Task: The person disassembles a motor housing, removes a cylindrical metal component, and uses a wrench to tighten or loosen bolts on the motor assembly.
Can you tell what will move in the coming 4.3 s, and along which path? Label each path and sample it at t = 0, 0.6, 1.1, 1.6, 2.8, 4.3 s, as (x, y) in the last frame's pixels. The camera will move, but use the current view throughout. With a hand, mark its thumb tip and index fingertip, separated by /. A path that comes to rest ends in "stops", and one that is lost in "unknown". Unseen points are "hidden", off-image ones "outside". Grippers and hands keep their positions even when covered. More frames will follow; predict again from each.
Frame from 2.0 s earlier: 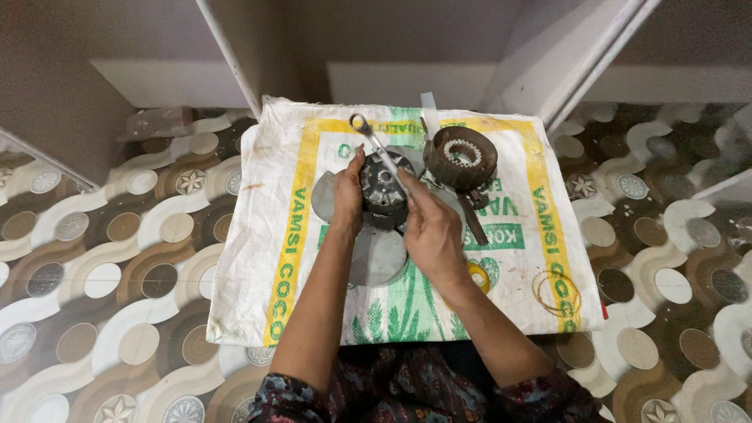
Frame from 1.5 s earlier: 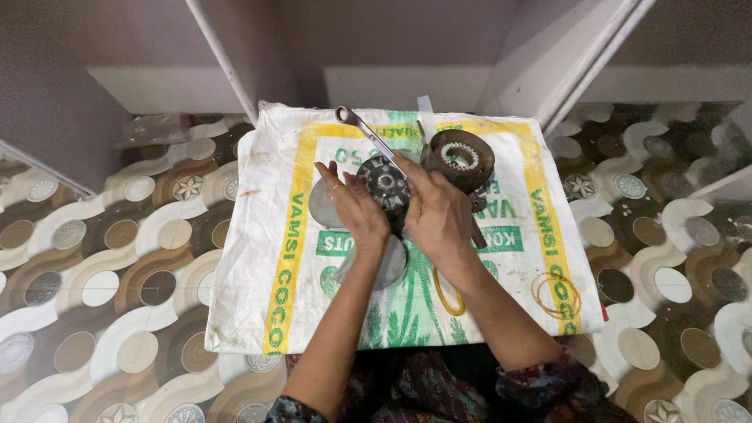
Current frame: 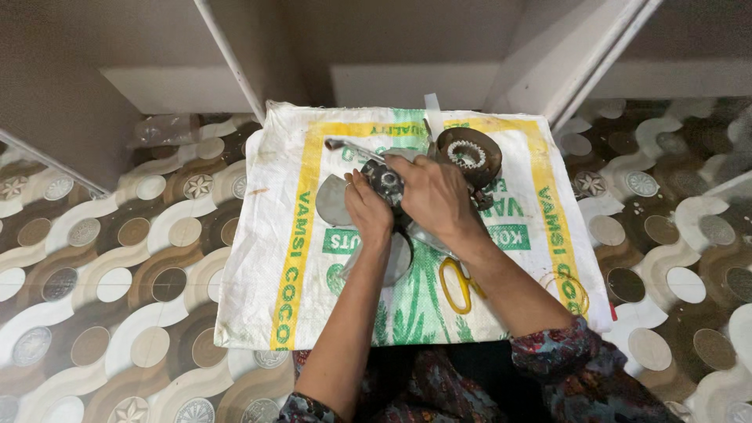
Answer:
silver ring wrench: (374, 157) (379, 163) (385, 164) (381, 165) (383, 165) (413, 159)
black fan motor with grey blades: (385, 188) (385, 187) (389, 189) (389, 189) (391, 189) (408, 188)
left hand: (358, 177)/(351, 170) (354, 176)/(348, 169) (359, 178)/(358, 171) (356, 179)/(355, 173) (361, 171)/(369, 173) (431, 228)/(427, 161)
right hand: (414, 175)/(391, 158) (417, 189)/(397, 166) (419, 193)/(401, 173) (414, 192)/(399, 168) (417, 188)/(400, 168) (435, 193)/(427, 184)

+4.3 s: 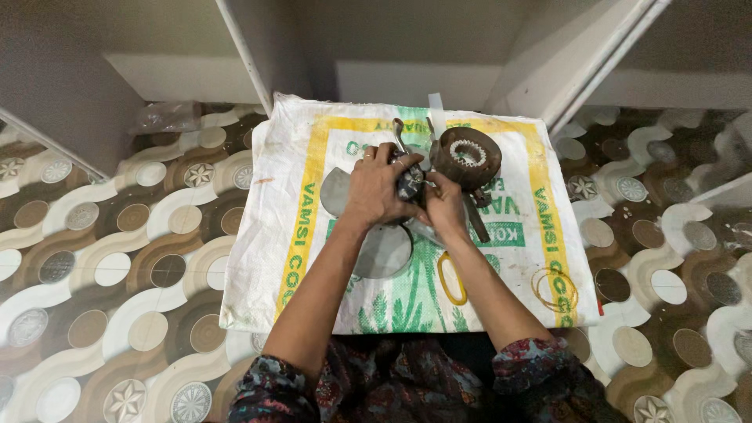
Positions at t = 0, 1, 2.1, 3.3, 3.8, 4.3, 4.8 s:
silver ring wrench: (407, 155) hidden hidden (373, 249) stops
black fan motor with grey blades: (402, 183) (395, 182) (398, 188) (389, 185) (385, 185) (380, 183) (374, 187)
left hand: (422, 222)/(420, 157) (420, 182)/(399, 158) (426, 211)/(420, 177) (351, 140)/(375, 133) (396, 233)/(361, 153) (407, 205)/(340, 165) (395, 202)/(371, 177)
right hand: (428, 188)/(421, 181) (382, 209)/(411, 177) (374, 218)/(389, 207) (386, 231)/(384, 154) (367, 202)/(375, 150) (369, 204)/(368, 150) (360, 201)/(369, 151)

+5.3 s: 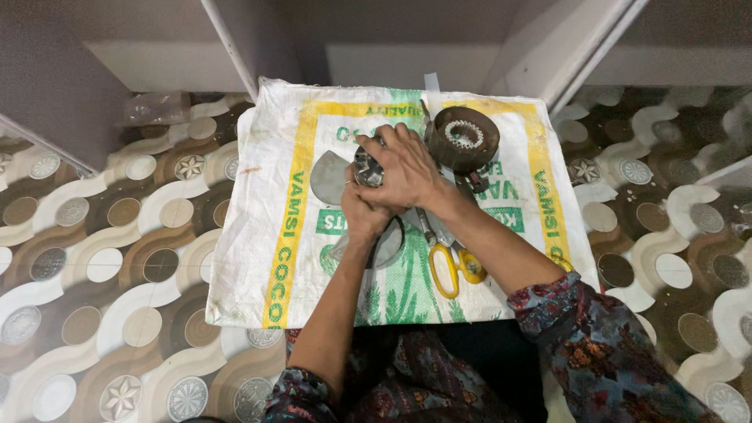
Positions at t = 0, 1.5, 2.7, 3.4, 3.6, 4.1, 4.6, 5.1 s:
left hand: (400, 192)/(373, 165) (406, 202)/(374, 164) (410, 194)/(370, 160) (407, 196)/(356, 156) (406, 193)/(367, 159) stops
right hand: (360, 188)/(360, 134) (362, 188)/(363, 136) (365, 197)/(357, 150) (386, 218)/(351, 160) (373, 208)/(352, 160) (374, 200)/(355, 156) (368, 200)/(361, 151) (368, 201)/(358, 153)

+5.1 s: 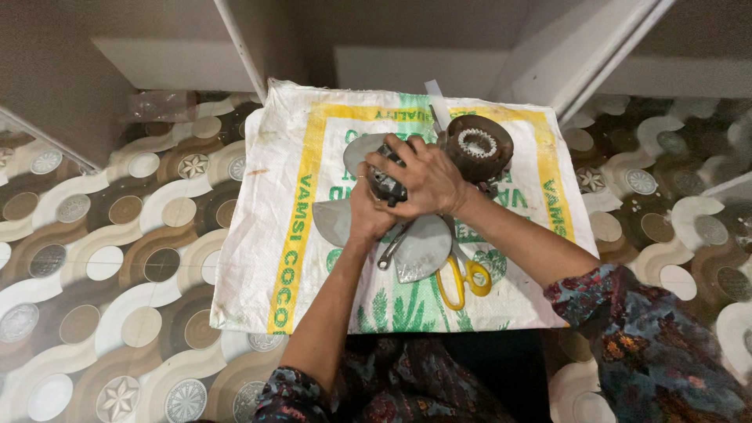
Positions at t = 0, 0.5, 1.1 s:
black fan motor with grey blades: (389, 179) (390, 177) (409, 163)
left hand: (409, 194)/(378, 166) (408, 200)/(377, 162) (419, 205)/(393, 146)
right hand: (375, 206)/(367, 156) (373, 200)/(366, 155) (393, 193)/(426, 115)

